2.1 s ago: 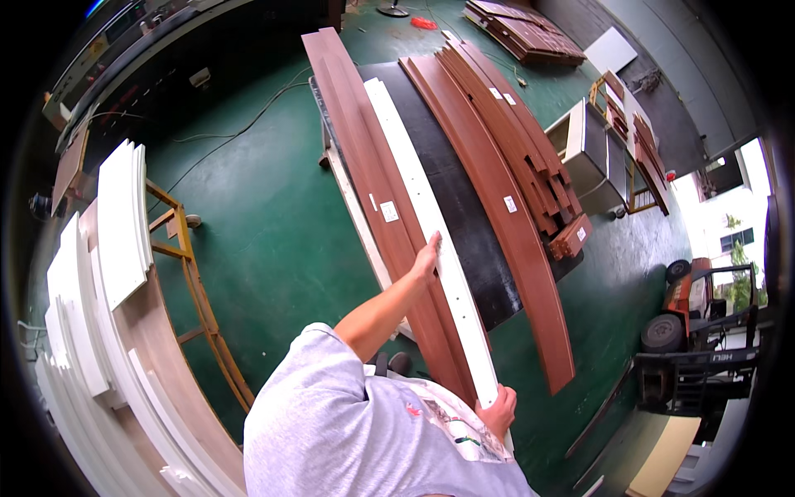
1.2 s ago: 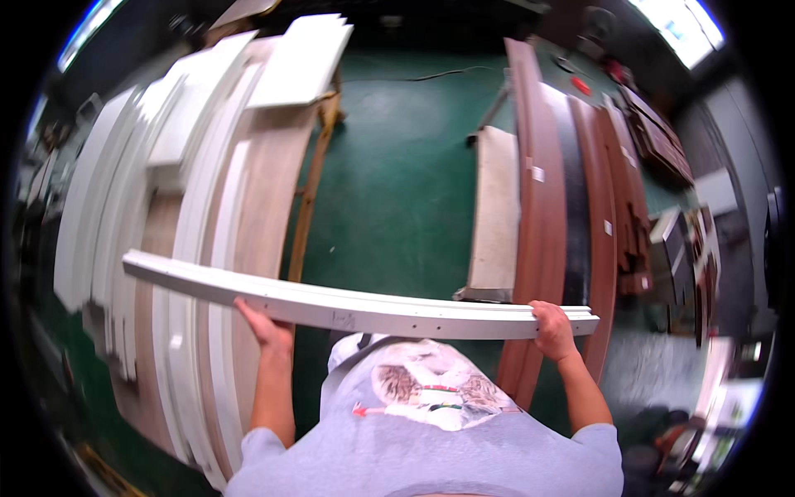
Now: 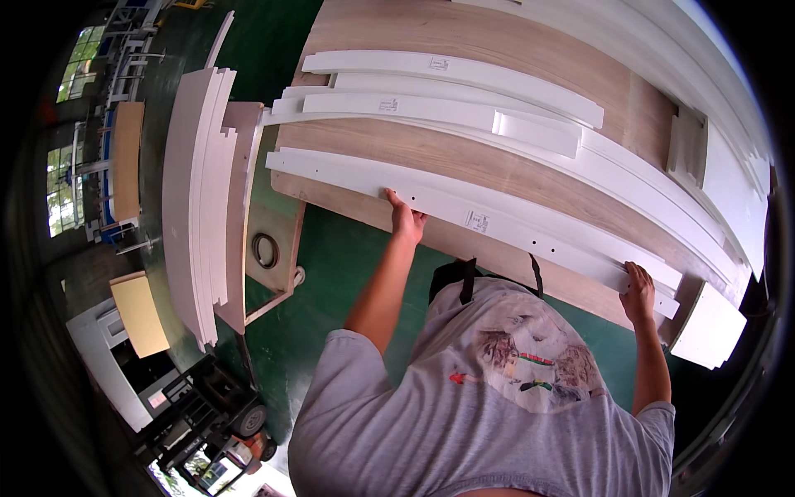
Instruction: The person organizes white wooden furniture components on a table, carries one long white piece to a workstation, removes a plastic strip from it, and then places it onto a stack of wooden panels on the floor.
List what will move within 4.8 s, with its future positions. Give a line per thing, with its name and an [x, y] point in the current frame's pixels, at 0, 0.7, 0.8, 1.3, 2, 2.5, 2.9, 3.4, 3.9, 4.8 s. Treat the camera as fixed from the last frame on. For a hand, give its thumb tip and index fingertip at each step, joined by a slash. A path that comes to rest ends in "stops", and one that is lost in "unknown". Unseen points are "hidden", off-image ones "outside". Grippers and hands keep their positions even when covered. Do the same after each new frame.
long white board with drilled holes: [472, 217] [484, 204] [489, 199] [473, 219] [461, 228] [466, 218] [462, 218] [449, 215] [460, 216] [459, 215]
long plain white strip: [484, 199] [484, 199] [484, 199] [484, 199] [484, 199] [466, 200] [467, 197] [456, 196] [469, 199] [465, 194]
left hand: [390, 190]/[414, 184] [414, 185]/[422, 204] [426, 182]/[431, 198] [419, 197]/[433, 199] [468, 223]/[476, 239] [475, 208]/[486, 224] [350, 198]/[345, 202] [307, 171]/[291, 164] [296, 162]/[300, 166] [290, 141]/[288, 148]
right hand: [631, 290]/[632, 264] [619, 267]/[624, 235] [622, 262]/[627, 231] [619, 286]/[623, 269] [575, 223]/[581, 202] [548, 235]/[555, 205] [520, 251]/[525, 199] [489, 244]/[501, 198] [474, 220]/[474, 194] [472, 225]/[471, 183]

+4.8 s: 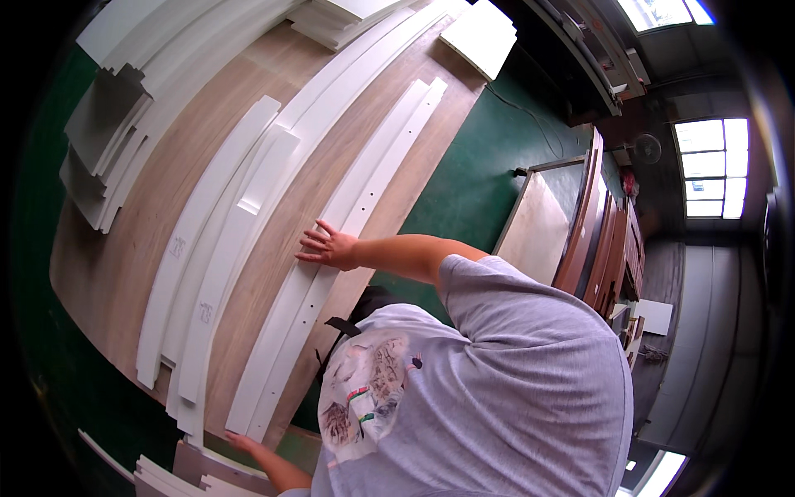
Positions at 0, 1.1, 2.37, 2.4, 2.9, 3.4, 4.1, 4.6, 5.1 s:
long plain white strip: [308, 266] [327, 248] stops
short white slat: [209, 302] [247, 301] [278, 349] [278, 347] [274, 345] [275, 345] [264, 366] [251, 369] [251, 369]
short white slat: hidden hidden [376, 167] [372, 171] [365, 174] [368, 176] [350, 191] [349, 192] [343, 187]
medium white slat: [263, 176] [263, 176] [263, 176] [263, 176] [263, 176] [263, 176] [263, 176] [263, 176] [218, 272]
left hand: [224, 428]/[231, 431] [250, 327]/[229, 313] [281, 377]/[257, 358] [282, 375]/[258, 357] [290, 372]/[255, 346] [284, 368]/[241, 361] [236, 430]/[239, 427] [235, 427]/[224, 436] [214, 333]/[191, 321]
right hand: [341, 265]/[300, 256] [327, 270]/[295, 235] [340, 228]/[345, 195] [337, 234]/[341, 200] [370, 234]/[324, 220] [367, 238]/[322, 217] [349, 260]/[304, 245] [340, 269]/[299, 238] [333, 240]/[301, 226]

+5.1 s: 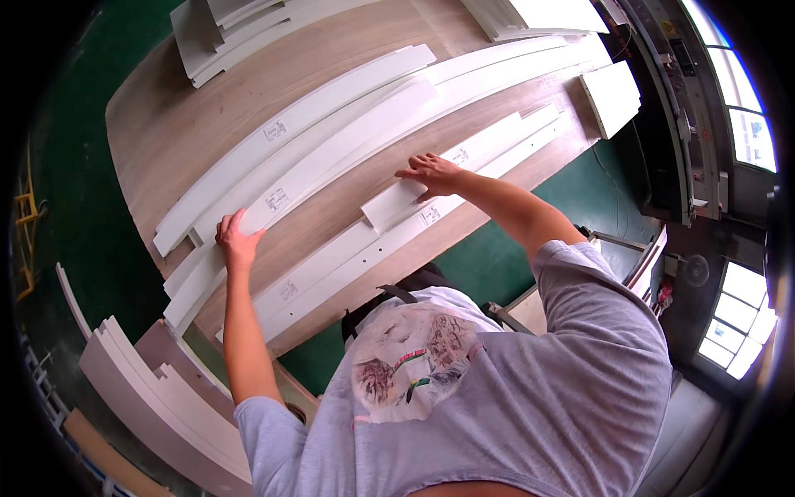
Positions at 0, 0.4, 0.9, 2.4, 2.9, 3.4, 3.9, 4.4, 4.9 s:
short white slat: [296, 285] [296, 285] [296, 285] [293, 283] [251, 316] [251, 316] [251, 316] [251, 316] [309, 272]
short white slat: [455, 160] [421, 144] [421, 144] [421, 144] [421, 144] [421, 144] [421, 144] hidden hidden
medium white slat: [304, 174] [353, 183] [412, 200] [441, 188] [428, 186] [341, 165] [367, 158] [413, 194] [468, 158]
medium white slat: [283, 124] [283, 124] [283, 124] [283, 124] [283, 124] [283, 124] [280, 125] [366, 183] [366, 183]
left hand: [261, 231]/[244, 209] [299, 259]/[281, 233] [352, 259]/[345, 229] [230, 326]/[225, 325] [291, 282]/[261, 261] [255, 242]/[228, 221] [228, 192]/[214, 171] [349, 255]/[334, 223] [314, 309]/[284, 272]
right hand: [422, 202]/[400, 174] [390, 220]/[369, 211] [467, 181]/[449, 163] [468, 174]/[448, 164] [460, 172]/[438, 161] [357, 158]/[336, 154] [343, 171]/[321, 161] [408, 199]/[387, 191] [490, 150]/[470, 140]

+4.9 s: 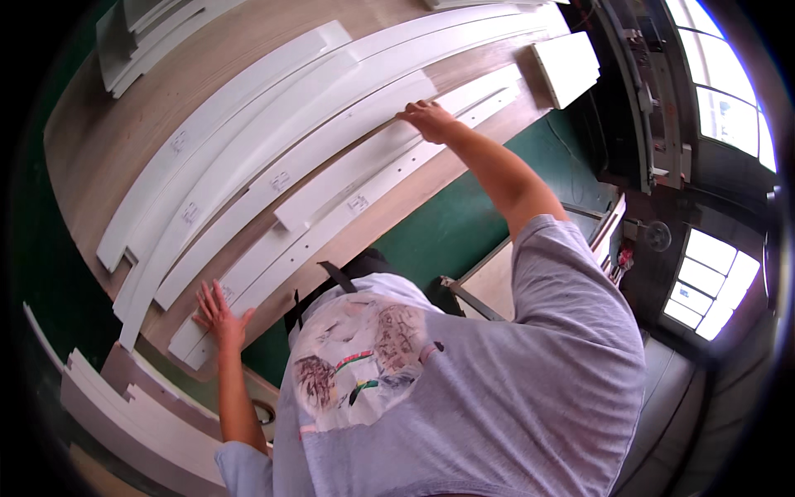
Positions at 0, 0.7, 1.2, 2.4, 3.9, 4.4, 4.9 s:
short white slat: [234, 283] [230, 295] [221, 306] [223, 299] [220, 305] [230, 287] [229, 288]
medium white slat: [400, 134] [407, 138] [393, 152] [410, 139] [356, 183] [412, 139] [408, 144]
medium white slat: [216, 179] [216, 179] [216, 179] [247, 184] [214, 130] stops
left hand: [253, 311]/[217, 279] [245, 324]/[208, 291] [237, 336]/[198, 302] [219, 250]/[199, 229] [190, 333]/[162, 346] [186, 329]/[165, 341] [183, 333]/[175, 335]
right hand: [424, 125]/[402, 115] [397, 151]/[386, 131] [356, 186]/[367, 144] [350, 178]/[336, 152] [365, 191]/[343, 171] [396, 163]/[405, 124] [404, 191]/[375, 146]

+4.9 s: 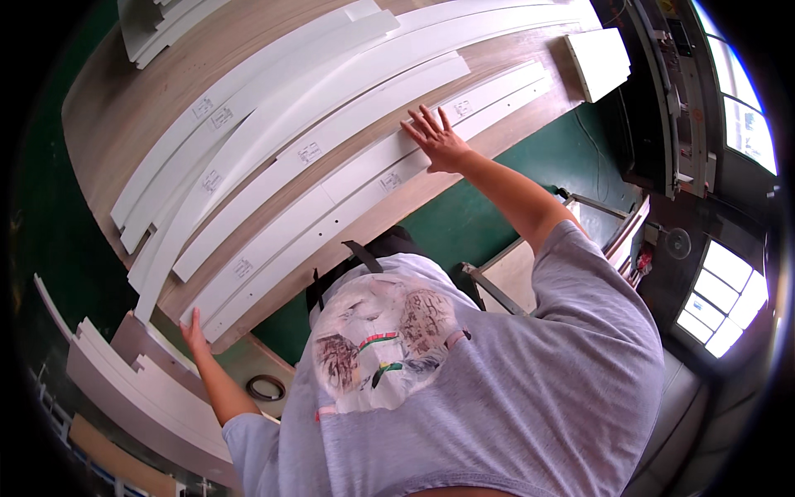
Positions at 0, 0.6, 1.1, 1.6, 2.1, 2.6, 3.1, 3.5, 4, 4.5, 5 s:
long white board with drilled holes: [380, 188] [380, 188] [380, 215] [398, 251] [465, 293] [494, 288] [510, 272] [529, 280] [559, 275] [574, 268] [548, 320]
short white slat: [250, 262] [253, 260] [250, 254] [291, 267] [371, 308] [413, 319] [417, 336] [434, 309] [482, 288] [492, 342] [513, 318]
medium white slat: [441, 122] [437, 120] [439, 116] [449, 153] [488, 188] [498, 181] [480, 155] [504, 162] [572, 179] [624, 230] [603, 306]
left hand: [200, 306]/[191, 308] [268, 292]/[245, 252] [247, 275]/[224, 251] [271, 284]/[258, 267] [354, 333]/[346, 319] [403, 344]/[391, 335] [452, 165]/[455, 179] [450, 162]/[449, 173] [522, 161]/[520, 174] [588, 189]/[576, 200] [582, 269]/[567, 277]
right hand: [434, 170]/[407, 122] [434, 161]/[398, 122] [398, 207]/[424, 182] [292, 280]/[297, 273] [378, 325]/[373, 312] [433, 317]/[412, 310] [414, 337]/[393, 336] [428, 347]/[406, 354] [457, 336]/[432, 342] [491, 332]/[463, 334] [451, 356]/[422, 347]

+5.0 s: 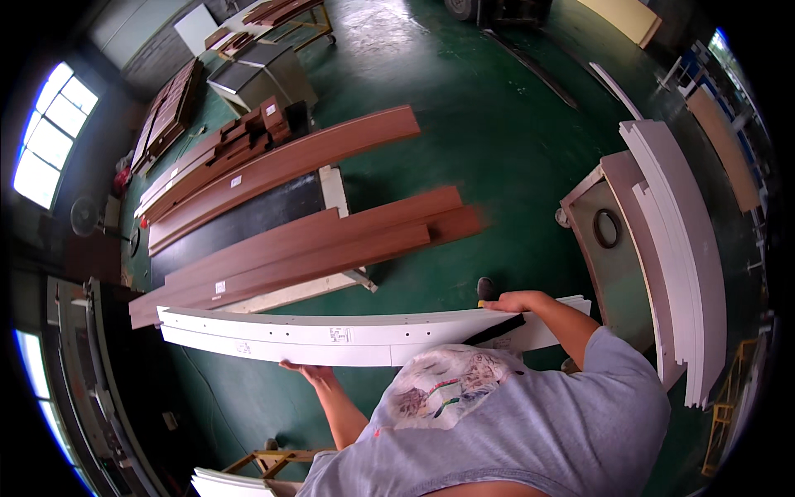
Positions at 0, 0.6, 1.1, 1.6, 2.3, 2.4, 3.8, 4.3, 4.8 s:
long white board with drilled holes: [352, 334] [460, 200] [480, 107] [421, 55] [332, 39] [329, 39] [255, 59] stops
short white slat: [410, 355] [485, 226] [525, 143] [466, 67] [366, 30] [363, 30] [288, 29] stops
medium white slat: [258, 350] [366, 173] [403, 78] [359, 48] [290, 56] [288, 57] [230, 74] stops
left hand: [283, 366]/[291, 334] [391, 196]/[403, 189] [419, 89]/[433, 89] [372, 56]/[382, 57] [298, 52]/[304, 53] [296, 53]/[302, 54] [237, 71]/[237, 80] [234, 70]/[227, 76] [233, 70]/[228, 77]
right hand: [486, 307]/[505, 314] [578, 232]/[585, 254] [572, 156]/[575, 171] [505, 64]/[516, 80] [393, 19]/[402, 26] [389, 19]/[397, 26] [290, 34]/[295, 36] stops

